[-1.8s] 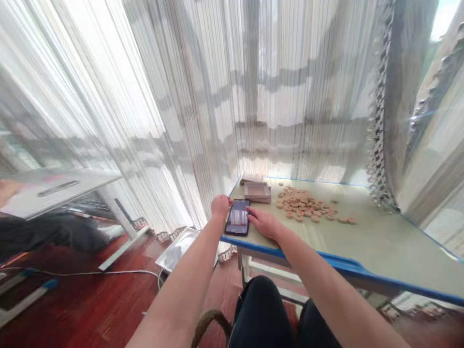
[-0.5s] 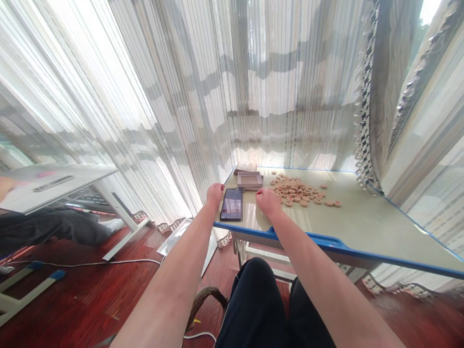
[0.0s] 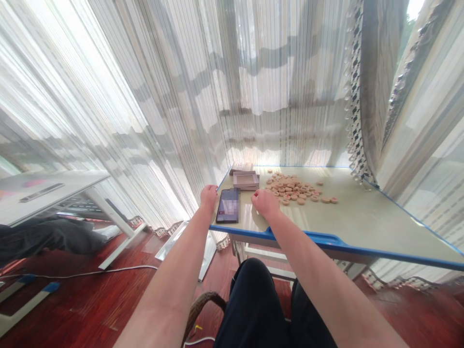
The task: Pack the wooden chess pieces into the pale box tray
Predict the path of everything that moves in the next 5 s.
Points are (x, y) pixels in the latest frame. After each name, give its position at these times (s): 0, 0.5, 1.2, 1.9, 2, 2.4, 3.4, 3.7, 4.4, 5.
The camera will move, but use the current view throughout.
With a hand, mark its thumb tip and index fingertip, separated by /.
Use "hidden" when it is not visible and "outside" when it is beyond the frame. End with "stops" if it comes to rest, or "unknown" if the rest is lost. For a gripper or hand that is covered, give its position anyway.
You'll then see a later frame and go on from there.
pale square box tray: (246, 180) (246, 180) (246, 180) (244, 180) (245, 179) (242, 179) (242, 175) (245, 174) (300, 215) (303, 218)
left hand: (216, 187)/(219, 188) (219, 187)/(221, 189) (227, 161)/(230, 161) (232, 174)/(233, 173) (232, 174)/(233, 174) (232, 171)/(232, 169) (230, 169)/(232, 167) (234, 165)/(237, 163) (283, 199)/(290, 197) (290, 179)/(289, 184)
right hand: (257, 196)/(255, 198) (253, 202)/(253, 207) (250, 178)/(247, 176) (252, 184)/(251, 187) (251, 183)/(251, 186) (248, 183)/(248, 185) (249, 178)/(248, 180) (252, 177)/(251, 179) (318, 229)/(316, 233) (311, 199)/(310, 203)

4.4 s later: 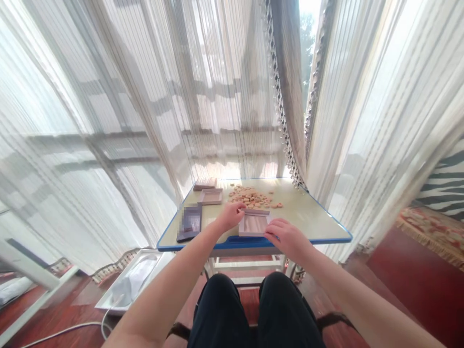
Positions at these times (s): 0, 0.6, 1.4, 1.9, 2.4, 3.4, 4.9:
left hand: (241, 212)/(247, 210) (246, 194)/(246, 198) (249, 203)/(248, 202) (250, 202)/(249, 205) (251, 197)/(249, 204) (253, 199)/(251, 203) (250, 195)/(249, 199)
right hand: (265, 234)/(265, 238) (262, 209)/(262, 212) (257, 207)/(256, 208) (255, 203)/(258, 210) (259, 199)/(260, 203) (259, 202)/(260, 205) (271, 207)/(267, 205)

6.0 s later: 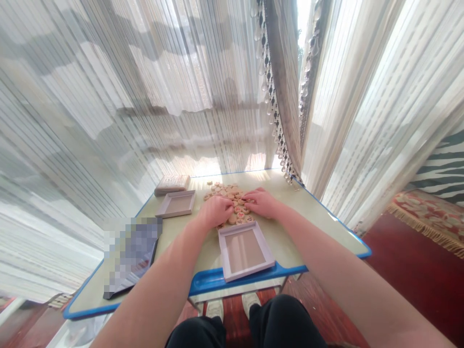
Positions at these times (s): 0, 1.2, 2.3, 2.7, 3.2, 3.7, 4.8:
left hand: (232, 207)/(235, 211) (235, 206)/(233, 207) (231, 201)/(228, 208) (228, 198)/(229, 201) (231, 203)/(234, 204) (228, 204)/(235, 206) (230, 202)/(231, 200)
right hand: (246, 203)/(243, 199) (254, 201)/(254, 205) (251, 197)/(249, 199) (252, 197)/(250, 197) (249, 197)/(247, 197) (253, 195)/(250, 197) (254, 199)/(251, 200)

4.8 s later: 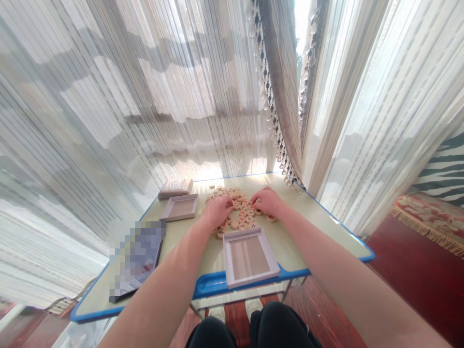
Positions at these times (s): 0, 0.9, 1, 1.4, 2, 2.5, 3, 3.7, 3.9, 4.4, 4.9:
right hand: (256, 202)/(253, 202) (247, 202)/(246, 199) (247, 203)/(245, 200) (246, 200)/(245, 203) (249, 196)/(251, 195) (247, 199)/(244, 198) (248, 197)/(246, 201) (249, 194)/(248, 201) (250, 193)/(250, 201) (250, 193)/(247, 198) (253, 200)/(248, 201)

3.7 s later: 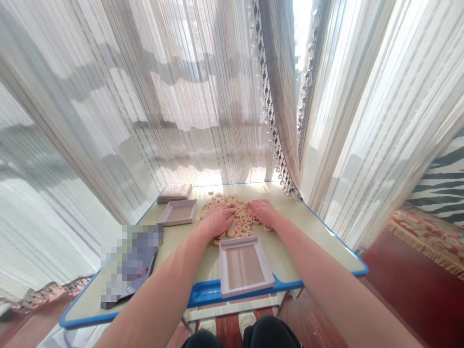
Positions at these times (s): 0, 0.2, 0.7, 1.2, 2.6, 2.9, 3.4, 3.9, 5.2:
left hand: (232, 215)/(236, 211) (232, 215)/(235, 213) (233, 215)/(235, 214) (231, 209)/(232, 217) (217, 208)/(222, 204) (218, 210)/(221, 208) (223, 208)/(222, 203) (223, 209)/(229, 207) (217, 209)/(219, 209)
right hand: (248, 202)/(246, 209) (249, 201)/(248, 209) (249, 201)/(245, 206) (251, 208)/(246, 209) (231, 205)/(226, 202) (234, 212)/(230, 215) (232, 209)/(230, 206) (232, 206)/(231, 207) (231, 210)/(233, 202)

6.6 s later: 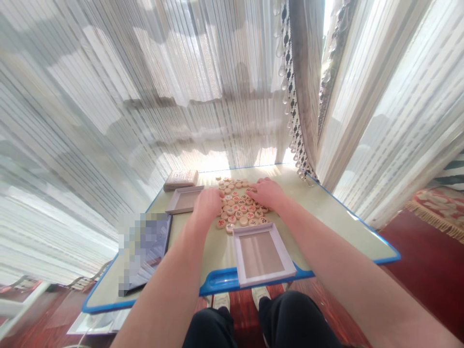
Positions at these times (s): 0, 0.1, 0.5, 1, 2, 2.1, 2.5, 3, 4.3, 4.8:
left hand: (215, 201)/(222, 199) (218, 201)/(221, 202) (228, 194)/(222, 198) (224, 196)/(229, 194) (229, 195)/(231, 199) (230, 195)/(231, 199) (230, 195)/(233, 198) (229, 194)/(233, 196) (229, 194)/(225, 195) (239, 193)/(236, 189)
right hand: (247, 191)/(250, 188) (247, 191)/(251, 189) (246, 191)/(251, 188) (248, 193)/(250, 190) (244, 194)/(246, 189) (244, 194)/(248, 186) (251, 187)/(249, 182) (248, 191)/(247, 191) (241, 193)/(244, 179) (239, 192)/(243, 190)

